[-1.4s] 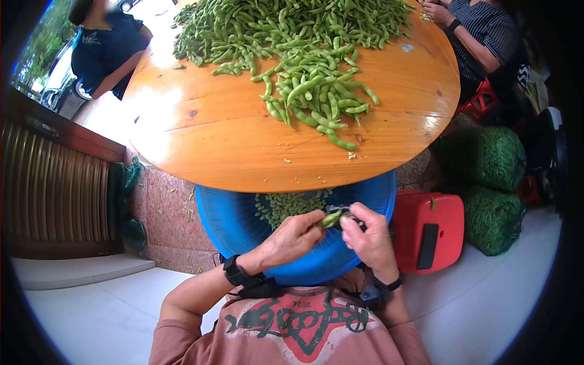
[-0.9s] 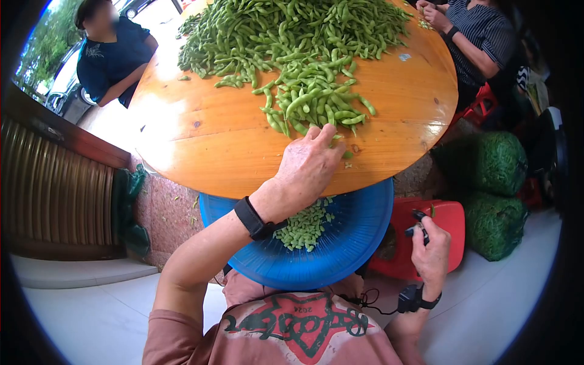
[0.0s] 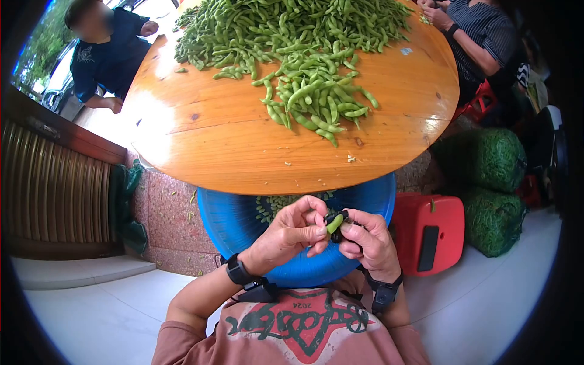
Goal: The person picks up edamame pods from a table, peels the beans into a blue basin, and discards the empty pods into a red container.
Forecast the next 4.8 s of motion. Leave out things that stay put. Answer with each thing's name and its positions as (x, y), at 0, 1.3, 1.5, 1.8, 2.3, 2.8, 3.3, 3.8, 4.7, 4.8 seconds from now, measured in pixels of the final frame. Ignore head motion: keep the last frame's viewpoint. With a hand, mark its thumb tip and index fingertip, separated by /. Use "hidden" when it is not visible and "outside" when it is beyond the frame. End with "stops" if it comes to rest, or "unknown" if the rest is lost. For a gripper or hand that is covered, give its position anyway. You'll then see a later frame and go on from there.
small black peeling tool: (339, 226) (375, 221) (425, 226) (418, 223) (402, 224) (385, 223) (348, 214) (340, 232) (329, 216) (329, 216)
green edamame pod: (335, 224) (360, 220) (403, 228) hidden hidden hidden hidden hidden hidden hidden
bunch of green edamame pods: (307, 100) (307, 100) (307, 100) (304, 101) (299, 134) (294, 131) stops
green edamame pod: hidden hidden hidden hidden hidden (298, 148) (340, 208) (339, 227) (321, 210) (321, 210)
left hand: (324, 230)/(325, 213) (322, 237)/(324, 237) (324, 207)/(329, 200) (319, 108)/(328, 76) (284, 166)/(302, 138) (302, 153)/(305, 141) (329, 217)/(325, 213) (328, 230)/(327, 221) (321, 215)/(336, 205) (322, 216)/(337, 206)
right hand: (344, 224)/(340, 229) (371, 225)/(372, 226) (423, 231)/(424, 218) (418, 225)/(419, 222) (403, 227)/(405, 226) (385, 225)/(386, 224) (345, 217)/(341, 222) (348, 227)/(343, 232) (326, 228)/(327, 220) (325, 230)/(327, 222)

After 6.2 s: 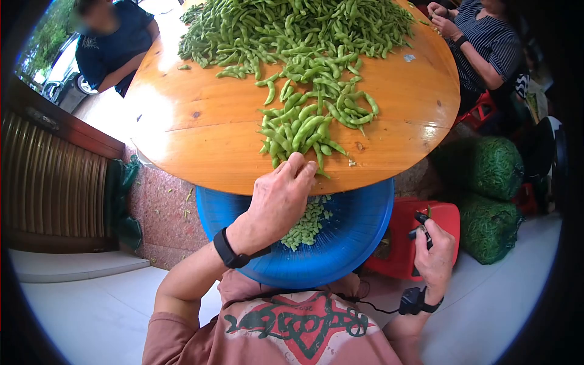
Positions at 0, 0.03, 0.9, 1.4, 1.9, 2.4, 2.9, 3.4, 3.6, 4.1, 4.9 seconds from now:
small black peeling tool: (422, 227) (418, 223) (346, 221) (343, 224) (340, 215) (343, 225) (338, 229) (419, 225) (385, 214) (348, 230) (342, 224)
green edamame pod: (318, 172) (318, 172) (336, 220) (336, 213) (334, 216) (332, 217) (323, 224) hidden hidden hidden hidden
green edamame pod: (319, 155) (319, 155) (319, 155) (319, 155) (319, 155) (319, 155) (319, 155) (321, 159) (341, 188) (332, 230) (324, 225)
left hand: (310, 182)/(315, 171) (309, 182)/(314, 170) (326, 218)/(328, 225) (325, 213)/(323, 218) (322, 208)/(318, 218) (322, 225)/(320, 218) (315, 228)/(318, 222) (303, 172)/(321, 157) (328, 192)/(338, 181) (322, 231)/(321, 232) (320, 218)/(321, 239)
right hand: (420, 232)/(421, 223) (415, 229)/(416, 222) (343, 228)/(339, 232) (336, 226)/(337, 231) (338, 219)/(339, 227) (334, 228)/(335, 228) (330, 231)/(330, 232) (417, 230)/(417, 223) (385, 219)/(383, 222) (341, 235)/(337, 239) (335, 230)/(337, 228)

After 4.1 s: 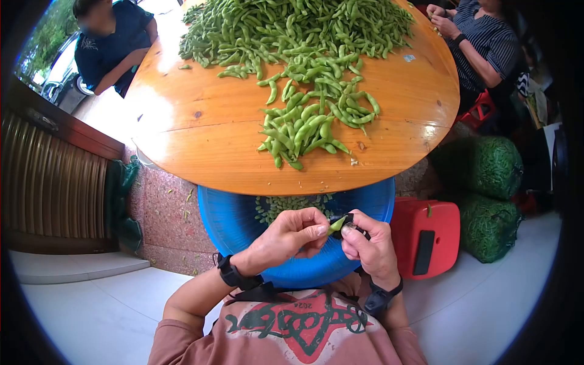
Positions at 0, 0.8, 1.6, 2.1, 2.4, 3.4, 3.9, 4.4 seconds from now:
small black peeling tool: (350, 225) (345, 220) (388, 225) (389, 216) (360, 214) (342, 222) (336, 229) (338, 237)
green edamame pod: (337, 224) (328, 221) (371, 226) hidden hidden hidden hidden hidden
green edamame pod: (266, 145) (266, 145) (266, 145) (274, 139) (272, 142) (330, 215) (329, 227) (323, 225)
left hand: (325, 226)/(324, 228) (323, 214)/(324, 235) (309, 242)/(323, 234) (275, 145)/(277, 135) (272, 150)/(272, 141) (317, 226)/(316, 220) (315, 235)/(313, 235) (332, 229)/(322, 221)
right hand: (344, 230)/(340, 235) (338, 226)/(339, 224) (384, 231)/(387, 232) (389, 221)/(391, 219) (357, 218)/(359, 217) (336, 223)/(341, 234) (341, 227)/(340, 236) (330, 234)/(329, 233)

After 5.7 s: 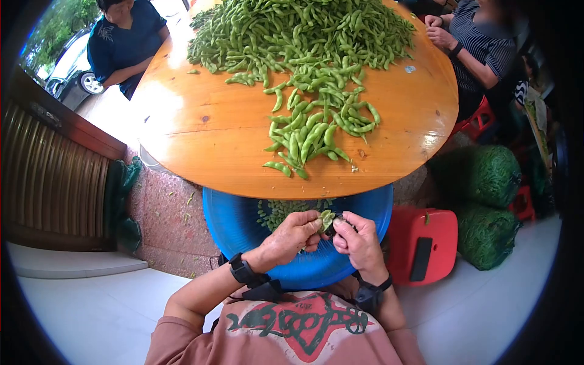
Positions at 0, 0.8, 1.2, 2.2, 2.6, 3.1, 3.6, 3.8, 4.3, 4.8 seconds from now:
small black peeling tool: (338, 223) (424, 233) (345, 225) (345, 237) (344, 242) (345, 233) (344, 227) (348, 230) (422, 230) (368, 221)
green edamame pod: (327, 220) (400, 243) hidden hidden hidden hidden hidden hidden hidden hidden
green edamame pod: (277, 167) (279, 169) (323, 217) (333, 231) (335, 243) (335, 229) (335, 218) (334, 222) (409, 222) hidden
left hand: (321, 219)/(327, 226) (275, 184)/(280, 176) (314, 225)/(314, 226) (331, 230)/(327, 216) (336, 234)/(333, 236) (325, 226)/(332, 220) (331, 220)/(334, 228) (328, 224)/(333, 229) (304, 225)/(311, 223) (293, 176)/(306, 166)
right hand: (336, 221)/(334, 229) (421, 240)/(421, 230) (344, 230)/(345, 240) (338, 238)/(339, 234) (335, 250)/(336, 252) (340, 236)/(342, 232) (342, 229)/(343, 225) (341, 234)/(343, 232) (421, 235)/(422, 228) (366, 225)/(369, 226)

